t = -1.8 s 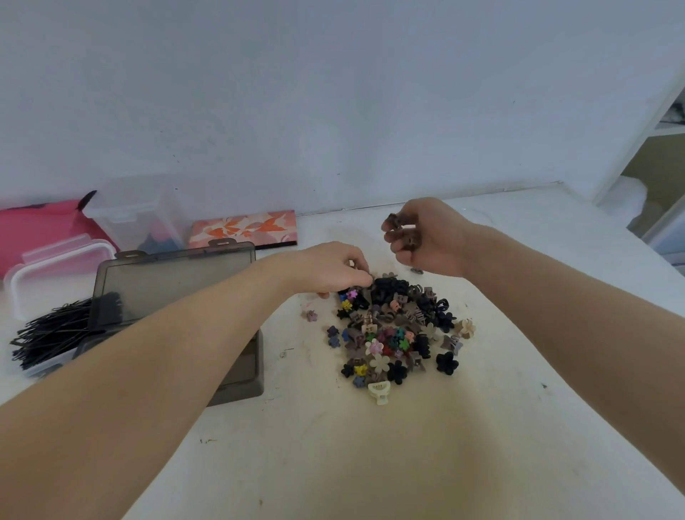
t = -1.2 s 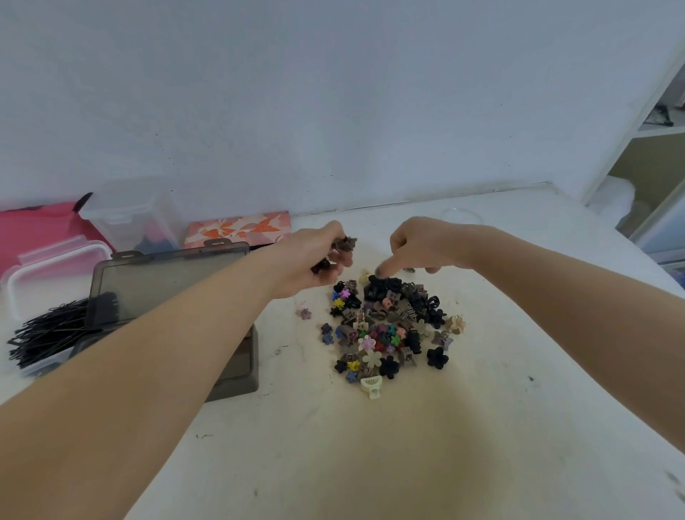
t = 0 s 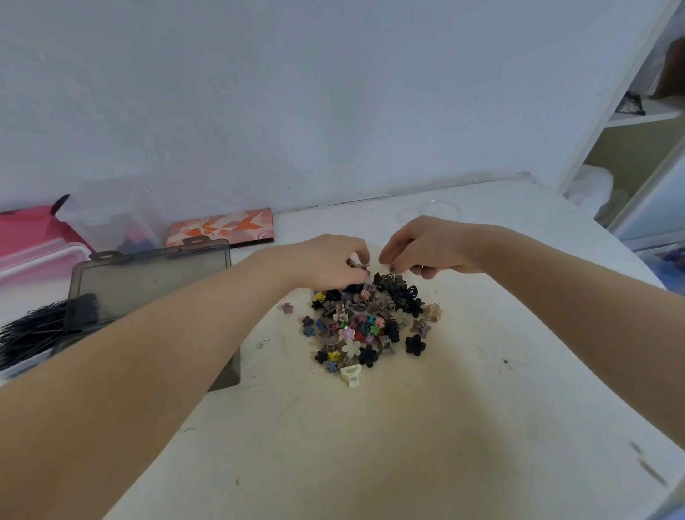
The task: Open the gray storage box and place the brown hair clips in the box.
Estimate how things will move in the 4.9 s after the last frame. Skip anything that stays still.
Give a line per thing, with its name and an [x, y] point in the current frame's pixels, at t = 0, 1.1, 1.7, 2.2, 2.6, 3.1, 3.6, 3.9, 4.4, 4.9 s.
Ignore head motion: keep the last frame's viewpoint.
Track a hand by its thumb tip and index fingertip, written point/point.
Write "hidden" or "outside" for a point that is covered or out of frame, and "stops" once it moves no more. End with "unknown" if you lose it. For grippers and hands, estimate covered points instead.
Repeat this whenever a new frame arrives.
bunch of brown and black hair clips: [354, 264] [346, 256] [323, 260] [343, 261] [320, 254] [325, 253] [362, 273] [361, 272] [361, 251] [393, 274]
bunch of dark hair clips: hidden hidden hidden [392, 257] [405, 250] [412, 246] [438, 279] [427, 284] [445, 261] [454, 297]
left hand: [366, 270]/[367, 262] [342, 240]/[345, 248] [342, 233]/[346, 248] [364, 261]/[346, 263] [343, 232]/[342, 244] [349, 233]/[349, 242] [372, 291]/[381, 281] [372, 289]/[370, 282] [379, 266]/[375, 258] [412, 291]/[393, 282]
right hand: [397, 272]/[383, 267] [389, 273]/[374, 277] [373, 276]/[366, 279] [387, 257]/[384, 259] [386, 243]/[377, 249] [388, 233]/[393, 233] [422, 282]/[396, 278] [405, 286]/[397, 282] [418, 256]/[411, 263] [427, 304]/[411, 293]

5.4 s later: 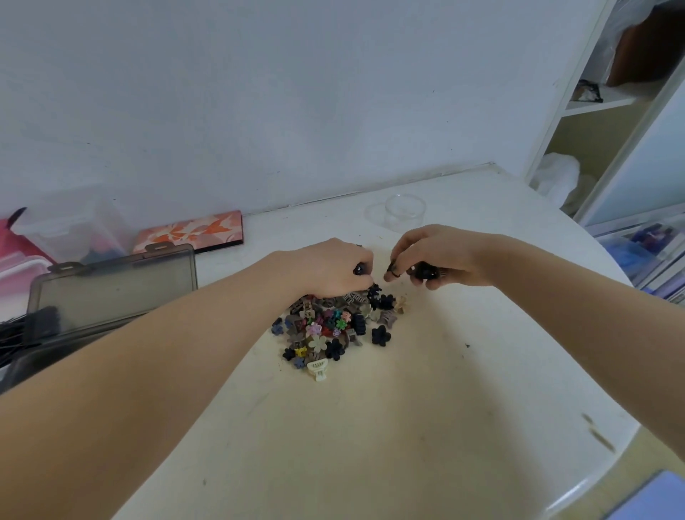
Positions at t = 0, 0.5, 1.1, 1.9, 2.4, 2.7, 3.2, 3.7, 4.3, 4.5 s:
bunch of brown and black hair clips: [361, 269] [356, 268] [296, 242] [93, 354] [89, 369] hidden hidden hidden hidden hidden
bunch of dark hair clips: [423, 271] [426, 302] [413, 283] [132, 315] [145, 356] hidden hidden hidden hidden hidden
bunch of black hair clips: hidden hidden hidden hidden hidden hidden hidden [365, 313] [355, 328] [351, 332]
cream claw hair clip: [318, 369] [318, 369] [318, 369] [318, 369] [318, 369] [318, 369] [318, 369] [317, 366] [315, 364] [283, 309]
left hand: [372, 276]/[367, 275] [365, 275]/[358, 268] [313, 250]/[311, 248] [106, 365]/[110, 354] [104, 381]/[106, 382] [123, 335]/[115, 341] [307, 366]/[295, 340] [322, 370]/[318, 358] [317, 358]/[307, 363] [280, 303]/[271, 310]
right hand: [394, 281]/[394, 270] [396, 310]/[400, 298] [387, 282]/[383, 272] [119, 310]/[124, 315] [154, 328]/[158, 333] [227, 278]/[205, 269] [383, 333]/[384, 328] [366, 311]/[356, 303] [363, 342]/[350, 333] [361, 338]/[355, 327]

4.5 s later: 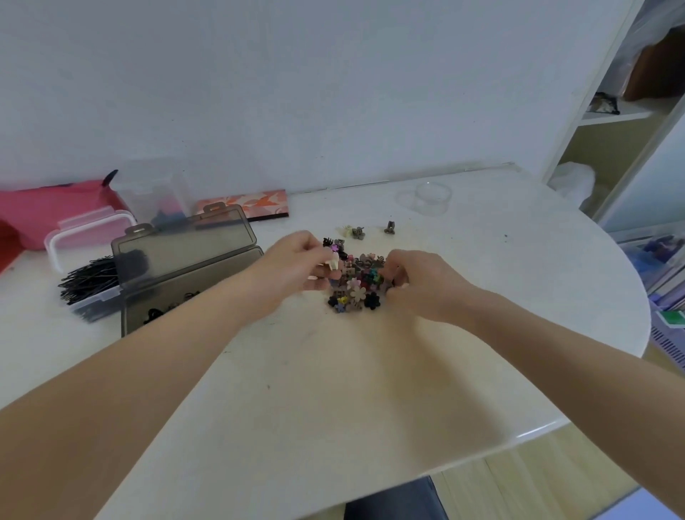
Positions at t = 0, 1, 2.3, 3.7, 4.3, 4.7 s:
bunch of black hair clips: [388, 284] [374, 297] [397, 285] [426, 253] [427, 270] [447, 254]
cream claw hair clip: [333, 261] [326, 275] hidden hidden hidden hidden
left hand: [333, 253]/[325, 258] [347, 279]/[338, 280] [369, 280]/[357, 282] [338, 278]/[336, 271] [338, 279]/[338, 275] [335, 254]/[332, 264]
right hand: [396, 290]/[391, 281] [373, 299]/[379, 292] [387, 285]/[395, 269] [414, 261]/[417, 261] [413, 280]/[409, 275] [427, 257]/[432, 254]

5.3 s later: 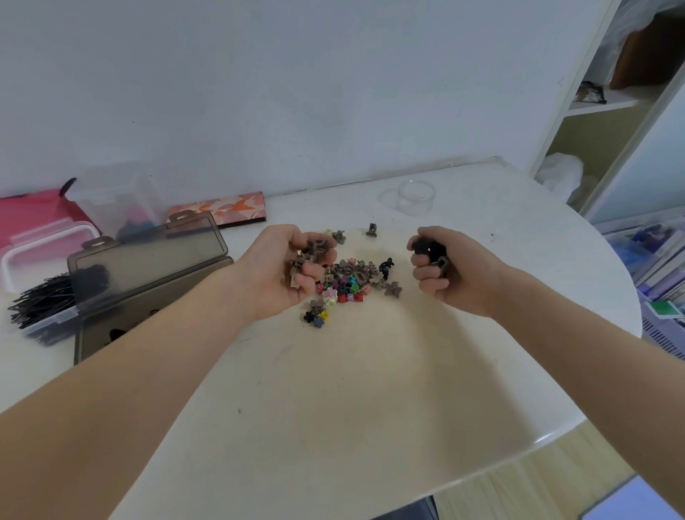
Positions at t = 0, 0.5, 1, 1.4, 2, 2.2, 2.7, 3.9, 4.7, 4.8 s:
bunch of brown hair clips: [305, 261] [308, 244] [309, 261] [310, 269] [276, 233] [231, 240] [158, 284] hidden hidden hidden
bunch of black hair clips: [430, 253] [411, 275] [428, 254] [425, 254] [407, 247] [386, 249] [257, 264] hidden hidden hidden
left hand: [311, 250]/[333, 246] [320, 246]/[318, 249] [313, 272]/[323, 258] [316, 275]/[314, 267] [289, 239]/[297, 248] [253, 244]/[251, 257] [179, 287]/[177, 296] [306, 277]/[314, 262] [323, 268]/[334, 256] [338, 264]/[351, 256]
right hand: [416, 236]/[413, 250] [393, 283]/[396, 274] [409, 239]/[404, 249] [405, 234]/[402, 247] [403, 249]/[397, 254] [366, 234]/[357, 244] [225, 264]/[223, 271] [389, 255]/[364, 250] [387, 272]/[380, 269] [383, 269]/[382, 265]

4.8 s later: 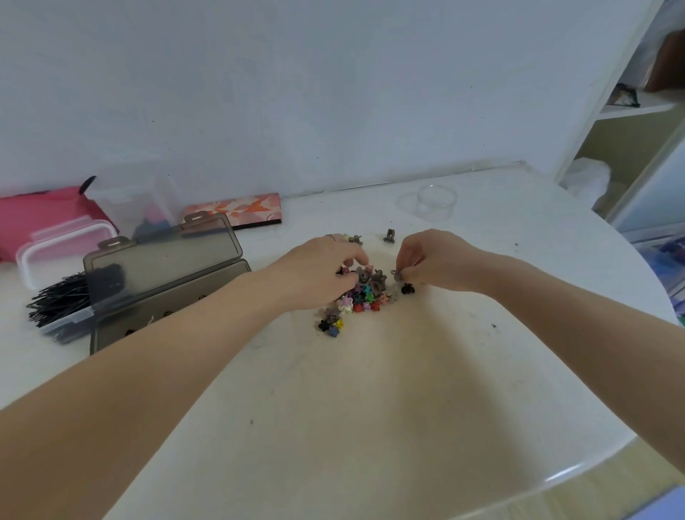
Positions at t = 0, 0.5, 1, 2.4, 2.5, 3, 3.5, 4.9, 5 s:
bunch of small brown and black hair clips: [342, 269] [342, 261] [342, 252] [316, 234] [303, 235] [319, 249] [335, 263] stops
bunch of gray-brown hair clips: [397, 274] [400, 255] hidden hidden hidden [386, 237] [380, 246] [390, 218] [391, 229]
left hand: [355, 272]/[369, 263] [374, 280]/[375, 279] [336, 241]/[342, 240] [325, 229]/[320, 233] [314, 228]/[315, 231] [323, 262]/[326, 261] [341, 265]/[318, 269] [340, 271]/[332, 261] [338, 270]/[334, 259]
right hand: [401, 278]/[401, 274] [404, 249]/[389, 246] [383, 266]/[380, 256] [352, 271]/[355, 266] [342, 278]/[349, 271] [371, 231]/[371, 234] [359, 238]/[358, 240] [376, 190]/[375, 206] [363, 209]/[372, 219]

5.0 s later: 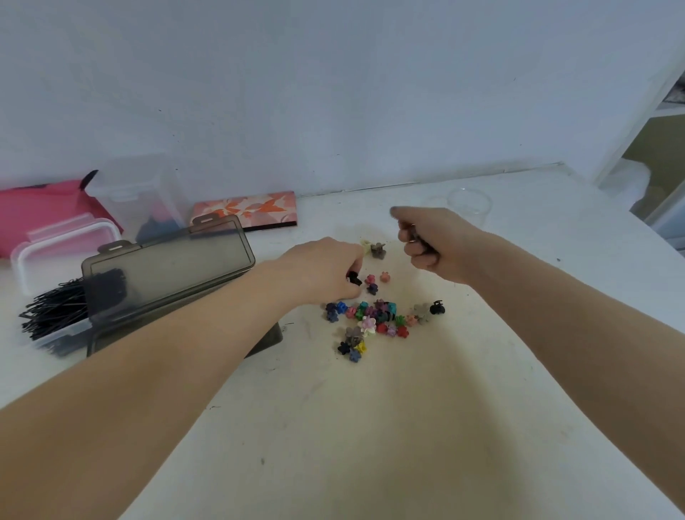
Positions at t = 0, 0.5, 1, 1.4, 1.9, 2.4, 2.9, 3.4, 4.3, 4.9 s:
bunch of small brown and black hair clips: [353, 278] [323, 217] [337, 225] [371, 231] [359, 233] [348, 235] [336, 236] [309, 239] [317, 245] [192, 270]
bunch of gray-brown hair clips: [421, 240] [423, 225] [426, 209] [456, 203] [437, 222] [419, 239] [409, 208] [379, 224] [385, 235] [246, 271]
left hand: [360, 283]/[355, 271] [342, 191]/[336, 208] [346, 211]/[356, 212] [375, 233]/[378, 234] [365, 231]/[357, 238] [346, 226]/[329, 243] [347, 232]/[335, 244] [322, 235]/[326, 239] [335, 260]/[336, 252] [217, 287]/[210, 290]
right hand: [390, 216]/[399, 228] [381, 248]/[386, 245] [424, 194]/[415, 203] [440, 185]/[433, 190] [423, 227]/[433, 229] [405, 228]/[409, 236] [390, 187]/[386, 201] [357, 192]/[354, 213] [361, 222]/[358, 229] [234, 238]/[227, 257]

